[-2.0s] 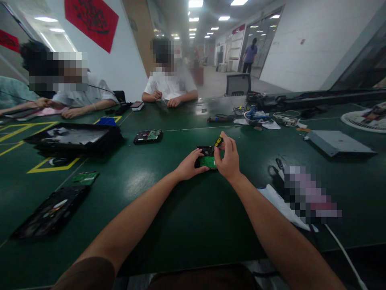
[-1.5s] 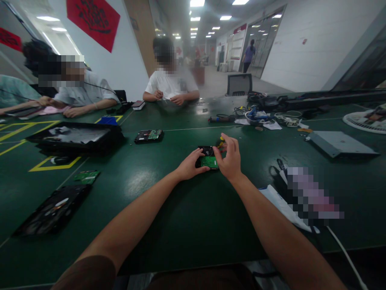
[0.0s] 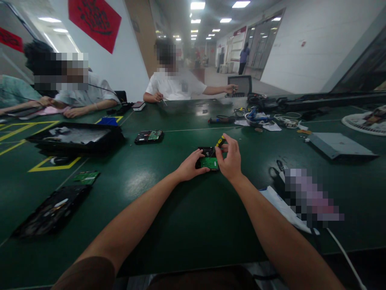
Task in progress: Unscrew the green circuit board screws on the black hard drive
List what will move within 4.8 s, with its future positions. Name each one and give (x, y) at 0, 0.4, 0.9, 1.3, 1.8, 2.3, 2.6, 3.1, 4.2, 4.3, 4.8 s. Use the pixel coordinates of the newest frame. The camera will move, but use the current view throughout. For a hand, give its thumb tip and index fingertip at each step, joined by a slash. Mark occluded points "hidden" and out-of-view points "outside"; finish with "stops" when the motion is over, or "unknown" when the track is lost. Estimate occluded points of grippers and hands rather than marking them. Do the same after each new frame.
yellow and black screwdriver: (220, 143) (219, 144) (218, 144) (217, 143) (218, 144) (217, 144) (218, 144) (219, 143) (221, 145) (222, 146) (218, 150)
right hand: (218, 148)/(224, 133) (217, 149)/(222, 134) (216, 150)/(221, 134) (217, 150)/(221, 133) (217, 150)/(221, 132) (216, 150)/(221, 134) (217, 150)/(221, 133) (216, 150)/(222, 133) (218, 144)/(218, 140) (217, 144)/(215, 143) (224, 143)/(214, 144)

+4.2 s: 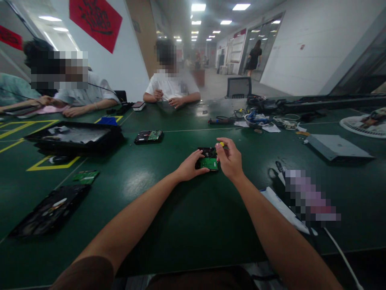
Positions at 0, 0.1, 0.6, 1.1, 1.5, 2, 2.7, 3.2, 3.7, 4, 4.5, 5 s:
yellow and black screwdriver: (221, 146) (222, 147) (218, 151) (218, 153) (218, 153) (215, 150) (217, 150) (220, 143) (220, 144) (218, 145) (211, 145) (212, 144)
right hand: (218, 145)/(218, 141) (217, 145)/(215, 144) (224, 143)/(214, 145) (221, 144)/(216, 149) (221, 143)/(214, 150) (216, 139)/(211, 147) (215, 142)/(213, 146) (210, 143)/(214, 146) (215, 147)/(213, 146) (214, 149)/(211, 149) (211, 136)/(205, 139) (211, 133)/(208, 139)

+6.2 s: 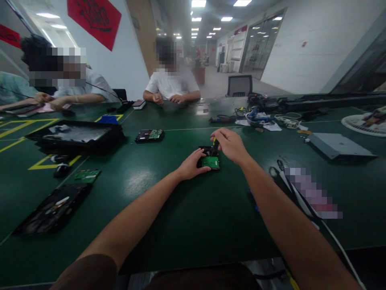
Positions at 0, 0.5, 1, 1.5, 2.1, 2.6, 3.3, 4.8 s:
yellow and black screwdriver: (215, 142) (217, 144) (215, 143) (217, 138) (216, 137) (217, 138) (217, 137) (236, 129)
right hand: (215, 131)/(212, 137) (216, 133)/(216, 139) (215, 133)/(213, 136) (216, 135)/(213, 128) (215, 140)/(214, 128) (214, 139)/(215, 130) (216, 141)/(215, 128) (229, 132)/(232, 124)

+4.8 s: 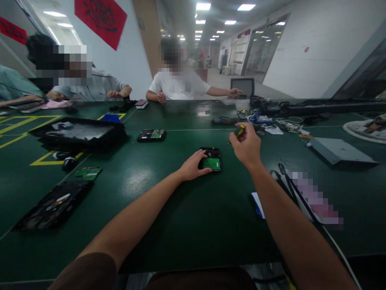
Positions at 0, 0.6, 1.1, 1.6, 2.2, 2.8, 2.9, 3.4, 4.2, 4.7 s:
yellow and black screwdriver: (239, 131) (242, 155) hidden hidden hidden (239, 178) (239, 178) (239, 178) hidden hidden
right hand: (232, 134)/(236, 127) (236, 143)/(234, 147) (229, 150)/(228, 147) (228, 152)/(227, 154) (221, 156)/(220, 157) stops

